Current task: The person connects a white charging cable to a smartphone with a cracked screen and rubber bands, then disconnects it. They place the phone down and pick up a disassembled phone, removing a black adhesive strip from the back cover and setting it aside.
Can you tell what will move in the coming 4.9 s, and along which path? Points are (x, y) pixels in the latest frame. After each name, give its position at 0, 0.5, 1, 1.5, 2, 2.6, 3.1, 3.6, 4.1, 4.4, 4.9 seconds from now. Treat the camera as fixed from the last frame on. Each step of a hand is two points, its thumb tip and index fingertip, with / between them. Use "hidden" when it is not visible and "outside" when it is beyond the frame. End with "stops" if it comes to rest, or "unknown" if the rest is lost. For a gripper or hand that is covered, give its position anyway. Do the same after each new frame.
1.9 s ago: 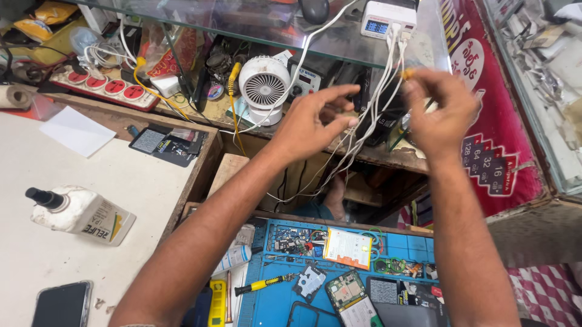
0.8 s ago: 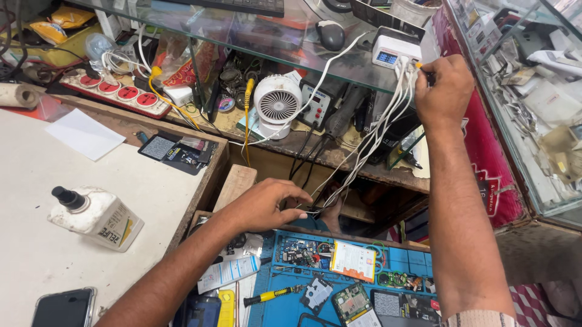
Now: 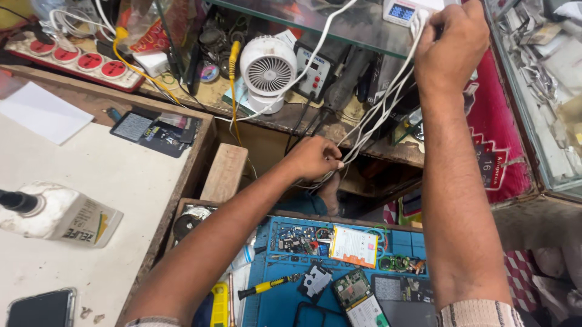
bundle of white charging cables: (359, 145) (353, 136) (346, 121) (331, 105) (351, 162) (397, 168) (397, 172) (393, 173) (391, 173) (385, 173) (372, 169)
black cable with yellow plugs: (427, 32) (378, 81) (342, 117) (324, 99) (555, 241) (496, 246) (478, 228) (479, 220) (468, 219) (471, 219) (459, 210)
left hand: (341, 167)/(337, 156) (357, 165)/(338, 159) (370, 134)/(376, 141) (309, 84)/(319, 91) (330, 152)/(321, 162) (513, 238)/(514, 227) (476, 238)/(498, 219) (467, 226)/(486, 206) (461, 224)/(471, 206) (459, 207)/(472, 201) (452, 209)/(456, 200)
right hand: (435, 29)/(436, 25) (374, 201)/(378, 190) (355, 199)/(355, 188) (435, 186)/(436, 183) (542, 204)/(540, 183) (527, 162)/(523, 133) (515, 166)/(507, 149) (510, 173)/(508, 151) (504, 196)/(505, 158) (500, 194)/(502, 156) (489, 189)/(496, 165)

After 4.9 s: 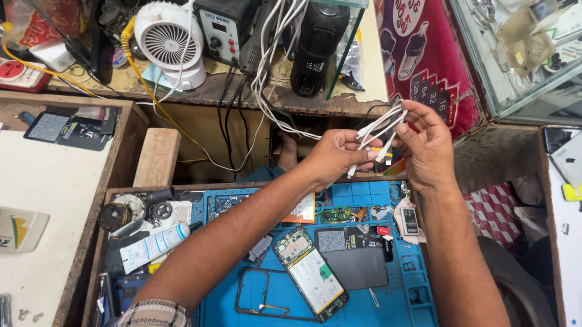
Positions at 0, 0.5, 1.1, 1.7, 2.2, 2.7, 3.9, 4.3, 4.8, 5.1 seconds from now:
bundle of white charging cables: (296, 132) (283, 142) (284, 143) (281, 137) (287, 134) (284, 132) (286, 132) (287, 131) (293, 128) (293, 129)
black cable with yellow plugs: (380, 153) (371, 152) (372, 161) (372, 160) (369, 153) (365, 149) (371, 146) (370, 146) (367, 148) (373, 148)
left hand: (374, 153)/(379, 145) (370, 154)/(375, 145) (372, 170)/(370, 161) (369, 166)/(364, 160) (363, 160)/(360, 152) (360, 155)/(356, 148) (366, 153)/(363, 144) (365, 152)/(360, 145) (366, 153)/(369, 139) (367, 151)/(371, 147)
right hand: (399, 125)/(405, 102) (384, 151)/(385, 132) (389, 143)/(393, 132) (397, 138)/(398, 130) (396, 139)/(402, 133) (393, 143)/(402, 136) (401, 144)/(409, 138) (395, 142)/(401, 136) (388, 146)/(399, 135) (388, 148)/(396, 137)

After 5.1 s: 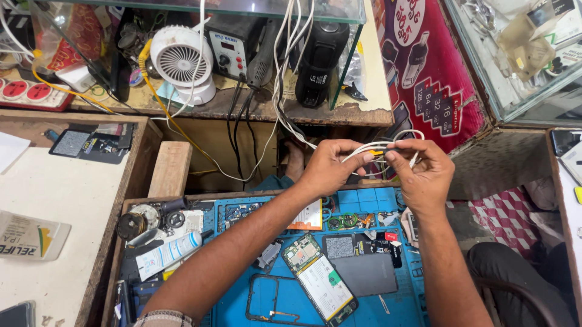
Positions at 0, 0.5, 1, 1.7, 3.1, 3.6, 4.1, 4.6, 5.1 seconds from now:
bundle of white charging cables: (298, 136) (298, 135) (284, 139) (281, 126) hidden hidden (277, 154) (252, 154) (238, 92)
black cable with yellow plugs: (377, 153) (376, 153) (380, 163) (306, 0) stops
white charging cable: hidden hidden hidden (330, 165) hidden hidden hidden (290, 142) (259, 174)
blue smartphone with rubber bands: hidden hidden hidden hidden hidden hidden outside outside (237, 188)
left hand: (371, 156)/(375, 152) (366, 156)/(371, 154) (336, 136)/(350, 131) (341, 132)/(343, 140) outside outside outside outside (198, 162)/(209, 159)
right hand: (391, 152)/(399, 142) (386, 151)/(394, 142) (384, 156)/(385, 145) (339, 173)/(342, 161) unknown

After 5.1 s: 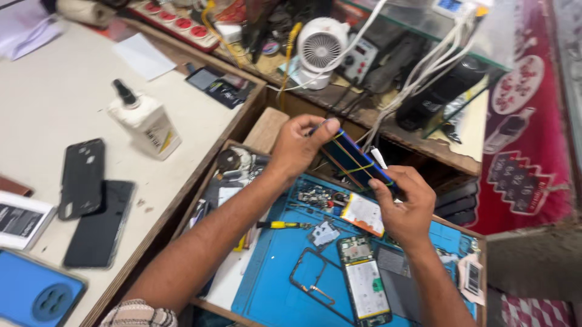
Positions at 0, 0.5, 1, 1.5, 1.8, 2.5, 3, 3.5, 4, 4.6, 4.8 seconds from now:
white charging cable: (378, 158) (428, 145) (411, 158) (400, 153) (397, 157) (394, 163) (391, 164) (378, 172) stops
blue smartphone with rubber bands: (353, 162) (389, 135) (373, 129) (371, 122) (370, 106) (378, 100) (378, 101) (381, 108) stops
left hand: (336, 125)/(335, 128) (377, 114)/(403, 106) (335, 101)/(372, 108) (334, 97)/(373, 102) (339, 86)/(391, 87) (384, 99)/(393, 70) (369, 99)/(394, 72) (338, 91)/(409, 79) (338, 93)/(410, 82) (338, 89)/(409, 86) (338, 90)/(410, 92)
right hand: (372, 178)/(379, 172) (429, 170)/(419, 165) (415, 163)/(423, 159) (404, 161)/(406, 160) (403, 165)/(393, 173) (400, 170)/(390, 177) (396, 170)/(387, 172) (375, 191)/(386, 180) (374, 193)/(385, 182) (377, 188)/(381, 180) (380, 182)/(377, 178)

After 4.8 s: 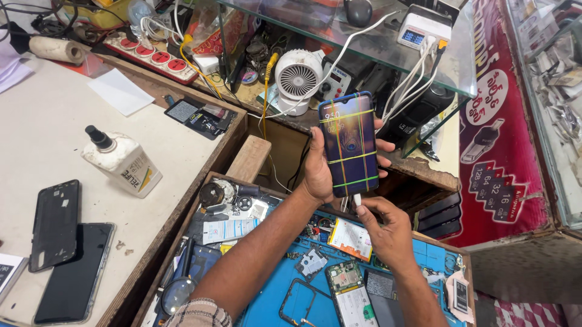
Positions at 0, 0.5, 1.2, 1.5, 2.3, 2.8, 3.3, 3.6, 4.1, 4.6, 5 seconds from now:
white charging cable: (357, 201) (359, 203) (359, 206) (356, 208) (360, 206) (363, 208) (362, 209) (363, 210) (363, 203) (363, 207) (360, 219)
blue smartphone with rubber bands: (350, 144) (351, 149) (357, 151) (360, 154) (356, 154) (351, 156) (348, 155) (348, 156) (343, 148) (346, 153) (350, 161)
left hand: (309, 126)/(377, 124) (312, 128)/(378, 133) (319, 130)/(385, 140) (323, 131)/(389, 142) (319, 135)/(383, 137) (314, 140)/(375, 135) (311, 141)/(372, 135) (310, 142)/(373, 136) (304, 135)/(367, 127) (308, 139)/(370, 134) (313, 143)/(377, 152)
right hand: (359, 209)/(356, 204) (359, 208)/(354, 204) (357, 210)/(354, 207) (356, 211)/(352, 209) (356, 207)/(364, 203) (358, 205)/(366, 202) (358, 205)/(365, 204) (358, 206)/(366, 208) (359, 210)/(366, 203) (365, 212)/(359, 216) (371, 220)/(367, 219)

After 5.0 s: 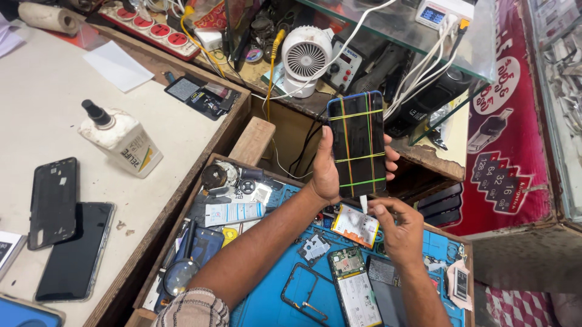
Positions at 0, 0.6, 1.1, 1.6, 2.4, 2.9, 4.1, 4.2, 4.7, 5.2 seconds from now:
white charging cable: (364, 203) (360, 210) (365, 211) (377, 213) (383, 212) (386, 213) (383, 210) (384, 212) (389, 216) (391, 219)
blue smartphone with rubber bands: (358, 144) (358, 151) (366, 154) (389, 158) (390, 156) (386, 155) (381, 154) (382, 156) (388, 161) (391, 162)
left hand: (320, 125)/(386, 135) (322, 128)/(388, 143) (333, 132)/(393, 144) (354, 132)/(416, 153) (352, 131)/(416, 149) (351, 135)/(414, 151) (344, 132)/(409, 146) (345, 134)/(410, 147) (351, 141)/(415, 152) (354, 143)/(418, 156)
right hand: (375, 205)/(370, 204) (380, 206)/(377, 202) (387, 203)/(386, 196) (377, 213)/(376, 208) (385, 212)/(382, 212) (386, 213)/(385, 211) (380, 213)/(385, 210) (380, 212)/(389, 209) (383, 212)/(394, 213) (384, 214)/(393, 218)

